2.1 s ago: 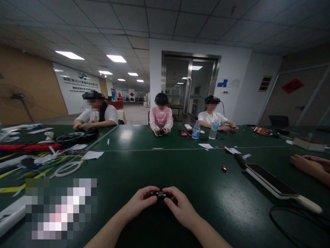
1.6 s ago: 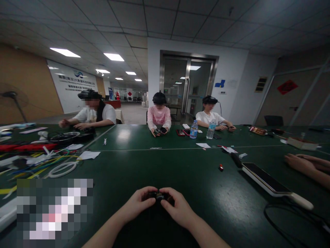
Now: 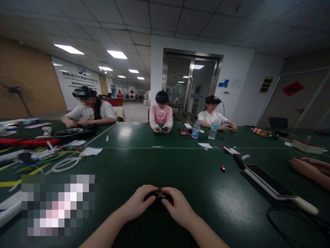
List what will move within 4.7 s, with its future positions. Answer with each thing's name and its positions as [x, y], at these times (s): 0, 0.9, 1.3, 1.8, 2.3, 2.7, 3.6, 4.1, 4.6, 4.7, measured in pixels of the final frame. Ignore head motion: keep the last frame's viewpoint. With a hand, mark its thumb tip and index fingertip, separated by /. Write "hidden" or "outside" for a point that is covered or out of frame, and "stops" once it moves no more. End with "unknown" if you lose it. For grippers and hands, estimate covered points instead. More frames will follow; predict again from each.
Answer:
tiny dark metallic part: hidden hidden hidden hidden hidden hidden [170, 184] [175, 181] stops
left hand: [155, 198]/[160, 191] [156, 204]/[158, 195] [155, 203]/[157, 191] [155, 202]/[157, 191] [154, 204]/[157, 192] [155, 206]/[158, 193] [155, 199]/[156, 190] stops
right hand: [164, 201]/[161, 191] [164, 201]/[160, 192] [164, 202]/[160, 192] [164, 200]/[160, 192] [161, 203]/[158, 194] [161, 205]/[159, 197] [172, 185]/[171, 180] [177, 180]/[175, 176] stops

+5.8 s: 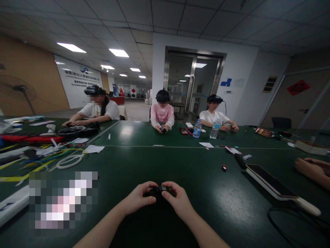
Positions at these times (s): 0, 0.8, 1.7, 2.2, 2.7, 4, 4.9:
left hand: [156, 201]/[160, 189] [157, 200]/[159, 191] [155, 194]/[157, 186] [155, 192]/[159, 186] [156, 196]/[160, 187] [157, 198]/[160, 195] [156, 199]/[159, 197]
right hand: [162, 193]/[161, 186] [161, 203]/[158, 195] [164, 197]/[158, 189] [162, 198]/[155, 194] [163, 197]/[159, 190] [163, 199]/[158, 192] [163, 200]/[157, 193]

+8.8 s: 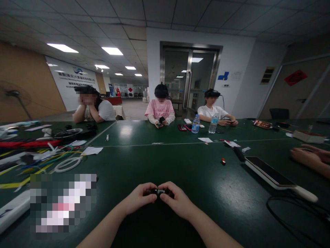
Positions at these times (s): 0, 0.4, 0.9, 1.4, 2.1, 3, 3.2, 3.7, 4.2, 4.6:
tiny dark metallic part: hidden hidden hidden hidden [165, 183] [177, 177] [177, 176] [176, 177] [173, 179] [163, 186]
left hand: [157, 197]/[159, 193] [157, 198]/[159, 193] [158, 199]/[160, 191] [157, 201]/[160, 190] [156, 195]/[158, 189] [155, 199]/[158, 183] [155, 200]/[158, 183] [155, 200]/[158, 183] [156, 198]/[159, 187] [157, 198]/[160, 189]
right hand: [161, 196]/[158, 190] [161, 196]/[159, 191] [160, 199]/[159, 194] [160, 200]/[158, 194] [165, 186]/[165, 182] [178, 175]/[176, 174] [178, 175]/[176, 174] [178, 175]/[176, 175] [174, 178]/[173, 174] [163, 190]/[162, 185]

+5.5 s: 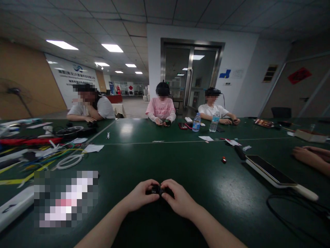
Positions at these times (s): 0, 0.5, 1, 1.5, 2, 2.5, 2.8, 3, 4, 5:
tiny dark metallic part: hidden hidden hidden hidden hidden hidden hidden hidden [161, 188] [171, 174]
left hand: [159, 197]/[162, 188] [160, 198]/[162, 189] [160, 196]/[162, 188] [157, 190]/[159, 184] [156, 183]/[157, 181] [157, 188]/[159, 181] [158, 188]/[160, 183] [157, 189]/[159, 182] [159, 193]/[159, 182] [159, 195]/[159, 182]
right hand: [165, 195]/[160, 192] [165, 195]/[160, 193] [164, 199]/[160, 192] [164, 192]/[158, 186] [162, 187]/[157, 181] [162, 188]/[158, 183] [162, 189]/[158, 184] [162, 191]/[158, 185] [161, 193]/[158, 188] [174, 175]/[173, 171]

